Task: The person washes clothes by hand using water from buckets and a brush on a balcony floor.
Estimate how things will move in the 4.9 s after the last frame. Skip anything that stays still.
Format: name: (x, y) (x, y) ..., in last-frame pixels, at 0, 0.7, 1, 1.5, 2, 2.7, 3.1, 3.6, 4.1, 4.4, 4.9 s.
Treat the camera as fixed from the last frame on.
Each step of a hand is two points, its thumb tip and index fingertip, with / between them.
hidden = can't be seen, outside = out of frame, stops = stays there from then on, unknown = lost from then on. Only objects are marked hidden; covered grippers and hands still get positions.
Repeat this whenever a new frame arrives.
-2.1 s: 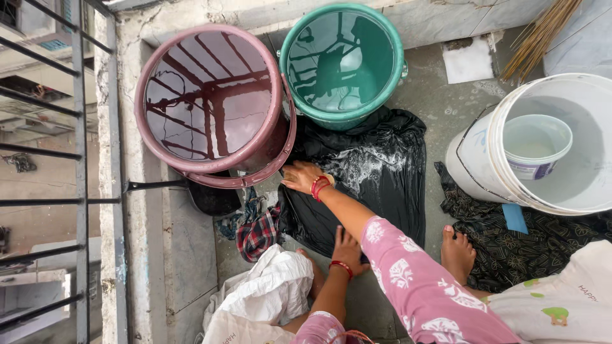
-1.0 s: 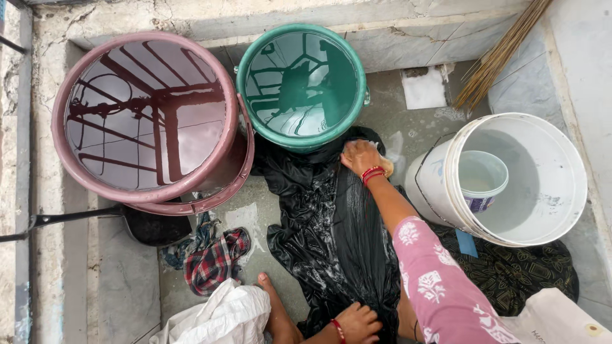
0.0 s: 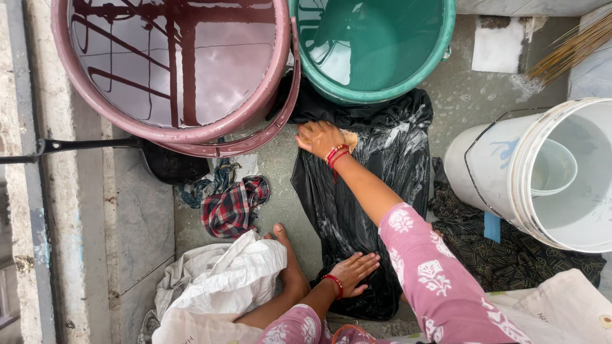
wet black garment: (363, 196) (365, 205) (366, 218) (366, 208) (371, 202) (376, 194) (368, 199) (373, 234) (375, 222) (377, 219) (389, 205)
wooden scrub brush with pink bristles: (341, 140) (347, 146) (424, 246) (389, 270) (394, 239) (358, 222) (368, 249) (371, 187) (416, 236) (387, 189) (365, 192)
left hand: (365, 285)/(377, 261) (344, 252)/(362, 223) (333, 217)/(329, 192) (376, 299)/(374, 288) (379, 297)/(369, 290) (384, 296)/(373, 290) (383, 300)/(373, 292) (328, 201)/(311, 192) (360, 286)/(362, 276) (355, 299)/(356, 292) (363, 298)/(363, 289)
right hand: (299, 148)/(302, 137) (311, 144)/(316, 132) (389, 215)/(400, 207) (347, 267)/(350, 251) (355, 244)/(354, 230) (318, 239)/(321, 228) (320, 252)/(323, 239) (334, 169)/(342, 160) (377, 222)/(383, 213) (345, 195)/(349, 185) (324, 202)/(329, 193)

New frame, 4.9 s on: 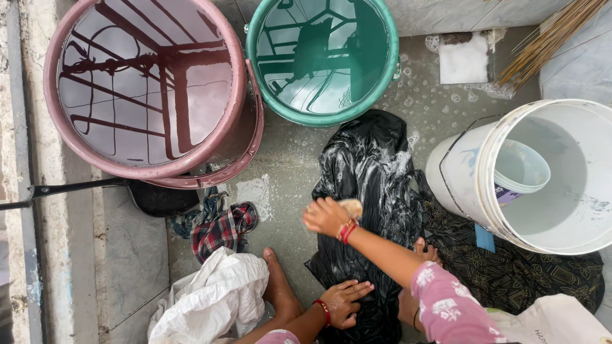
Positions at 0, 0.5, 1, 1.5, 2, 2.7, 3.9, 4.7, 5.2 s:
wet black garment: (368, 220) (367, 241) (365, 257) (368, 249) (360, 300) (372, 270) (340, 263) (337, 228) (339, 220)
wooden scrub brush with pink bristles: (344, 209) (404, 230) (375, 206) (371, 184) (396, 285) (531, 138) (423, 273) (388, 279) (390, 272)
left hand: (353, 316)/(353, 308) (348, 225)/(349, 219) (368, 314)/(353, 310) (374, 312)/(360, 309) (345, 290)/(320, 270) (241, 242)/(235, 235) (258, 287)/(261, 271) (338, 295)/(319, 264) (324, 299)/(319, 293)
right hand: (307, 222)/(311, 213) (366, 209)/(373, 203) (335, 205)/(340, 197) (334, 184)/(336, 174) (348, 268)/(361, 242) outside (465, 245)/(453, 243) (377, 245)/(384, 228) (407, 241)/(403, 246)

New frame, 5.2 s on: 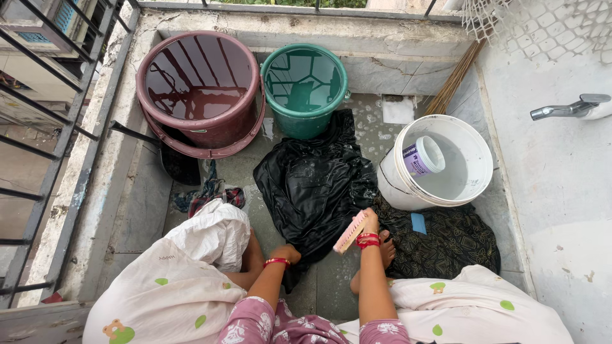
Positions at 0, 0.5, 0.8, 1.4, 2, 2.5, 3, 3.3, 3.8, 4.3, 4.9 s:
wet black garment: (314, 191) (308, 197) (309, 192) (321, 195) (317, 203) (305, 192) (314, 180) (306, 173) (303, 178) (307, 179) (308, 163)
wooden scrub brush with pink bristles: (351, 232) (333, 244) (347, 241) (355, 246) (352, 265) (352, 265) (352, 265) (352, 265) (335, 199) (346, 259) (346, 259)
left hand: (296, 261)/(293, 259) (287, 224)/(281, 219) (275, 203)/(257, 195) (307, 265)/(301, 269) (307, 205)/(303, 207) (291, 189)/(267, 177) (298, 160)/(282, 152) (291, 154)/(280, 144) (311, 234)/(302, 210) (292, 227)/(291, 226) (270, 231)/(267, 221)
right hand: (364, 207)/(361, 211) (327, 214)/(325, 206) (352, 209)/(361, 213) (331, 217)/(348, 209) (328, 188)/(337, 182) (333, 185)/(340, 174) (316, 145)/(334, 137) (317, 140)/(327, 131) (331, 185)/(339, 169) (338, 224)/(352, 206) (376, 127)/(378, 118)

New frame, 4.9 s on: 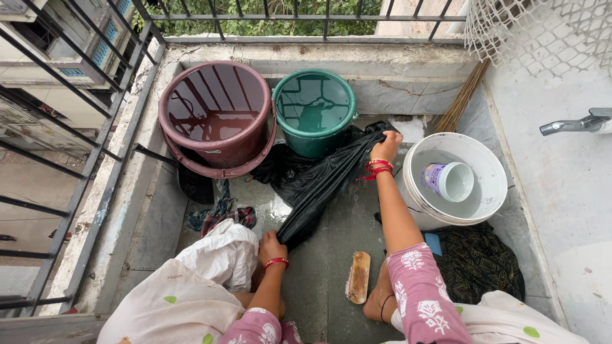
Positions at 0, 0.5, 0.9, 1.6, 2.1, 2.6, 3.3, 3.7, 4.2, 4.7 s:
wet black garment: (316, 177) (318, 178) (323, 191) (322, 178) (331, 191) (319, 193) (319, 187) stops
blue soap bar: (432, 244) (432, 244) (432, 244) (432, 244) (427, 239) (390, 232) (314, 232) (347, 176) (329, 179) (326, 173)
left hand: (278, 245)/(275, 235) (281, 210)/(288, 197) (307, 292)/(302, 291) (338, 189)/(343, 185) (325, 253)/(312, 231) (312, 262)/(286, 233) (310, 270)/(286, 230) stops
right hand: (382, 141)/(384, 132) (389, 130)/(388, 126) (422, 145)/(418, 146) (350, 177)/(343, 180) (423, 233)/(431, 232) (380, 228)/(383, 224) (317, 200)/(319, 184) (334, 183)/(336, 171) (319, 186)/(319, 175) (314, 178)/(317, 172)

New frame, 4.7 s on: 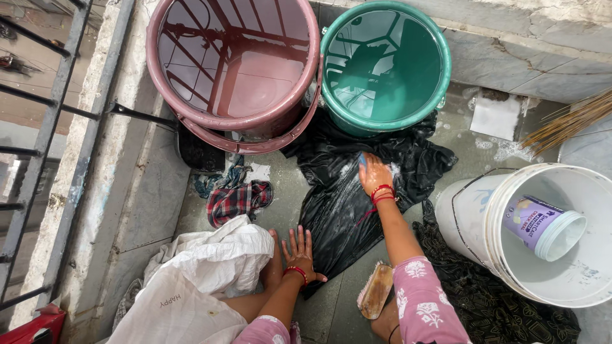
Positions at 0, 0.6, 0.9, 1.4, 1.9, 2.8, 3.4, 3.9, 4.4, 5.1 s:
wet black garment: (356, 186) (351, 190) (348, 192) (346, 197) (347, 195) (355, 183) (364, 183) (363, 192) (368, 181) (369, 181)
wooden scrub brush with pink bristles: (376, 290) (376, 290) (376, 290) (376, 290) (376, 290) (393, 255) (396, 251) (400, 226) (399, 165) (359, 243)
blue soap bar: (366, 164) (348, 197) (367, 221) (475, 289) stops
right hand: (352, 172)/(356, 163) (347, 202)/(355, 187) (369, 221)/(368, 214) (565, 231)/(546, 228) (535, 209)/(522, 212) (393, 250)/(414, 238) (397, 243)/(418, 233) (402, 211)/(416, 203) (380, 180)/(379, 165) (337, 218)/(337, 207)

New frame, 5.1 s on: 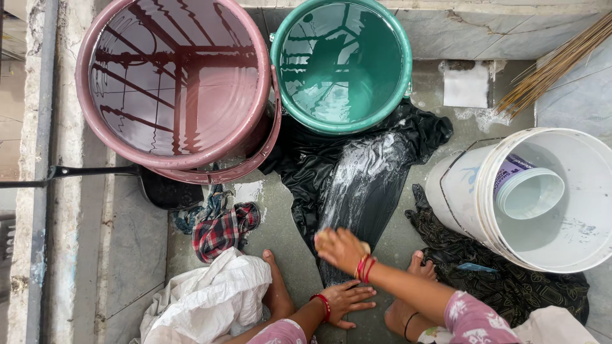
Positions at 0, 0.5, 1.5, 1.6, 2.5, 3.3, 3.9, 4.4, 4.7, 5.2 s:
wet black garment: (349, 182) (348, 184) (351, 191) (347, 195) (340, 196) (326, 217) (323, 226) (315, 228) (313, 211) (317, 213)
wooden scrub brush with pink bristles: (352, 248) (345, 180) (393, 167) (357, 276) (354, 157) (375, 175) (354, 165) (325, 171) (344, 270) (333, 287)
left hand: (357, 327)/(376, 303) (369, 262)/(376, 245) (355, 315)/(341, 313) (357, 317)/(344, 315) (374, 297)/(377, 289) (389, 328)/(381, 322) (392, 332)/(387, 325) (389, 327)/(383, 321) (388, 333)/(386, 322) (383, 327)/(390, 312)
right hand: (323, 229)/(320, 218) (339, 181)/(344, 164) (375, 174)/(377, 162) (336, 263)/(329, 252) (325, 160)/(322, 146) (345, 189)/(344, 183) (331, 167)/(330, 158) (293, 185)/(293, 173) (307, 276)/(305, 265) (303, 313)/(303, 306)

